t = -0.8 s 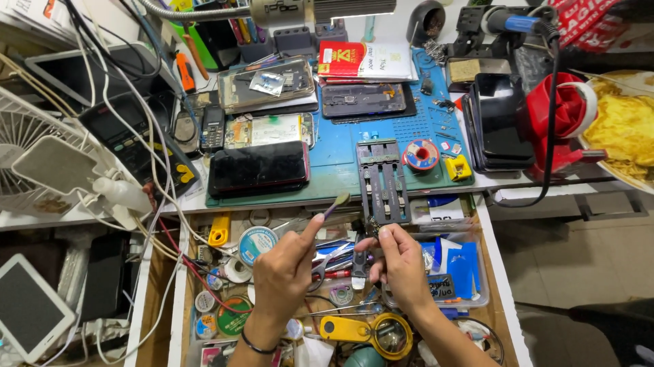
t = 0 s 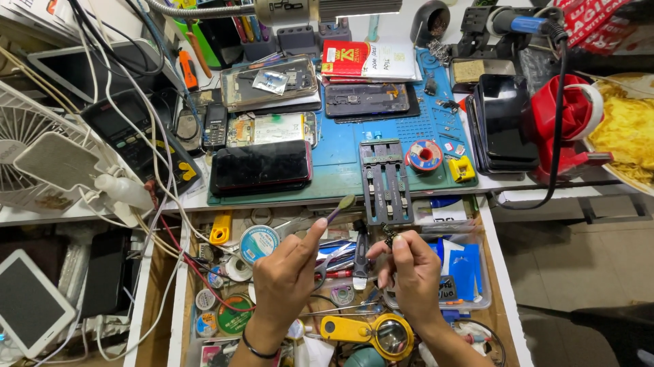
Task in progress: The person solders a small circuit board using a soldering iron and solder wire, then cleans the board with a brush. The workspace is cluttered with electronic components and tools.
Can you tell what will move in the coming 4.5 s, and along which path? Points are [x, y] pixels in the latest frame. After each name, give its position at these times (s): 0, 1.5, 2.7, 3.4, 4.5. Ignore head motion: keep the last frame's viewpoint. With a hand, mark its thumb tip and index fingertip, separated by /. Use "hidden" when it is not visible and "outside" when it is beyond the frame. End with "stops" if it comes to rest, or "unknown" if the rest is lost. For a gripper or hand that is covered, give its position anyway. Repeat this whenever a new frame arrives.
purple toothbrush: [336, 210] [379, 242] [361, 215] [326, 215] [378, 251]
small circuit board: [390, 238] [397, 245] [401, 239] [402, 247] [399, 252]
left hand: [315, 245]/[319, 222] [348, 265]/[362, 248] [338, 247]/[343, 224] [308, 248]/[312, 219] [345, 271]/[359, 251]
right hand: [397, 239]/[390, 261] [405, 240]/[389, 255] [409, 239]/[403, 260] [415, 253]/[410, 276] [405, 248]/[387, 270]

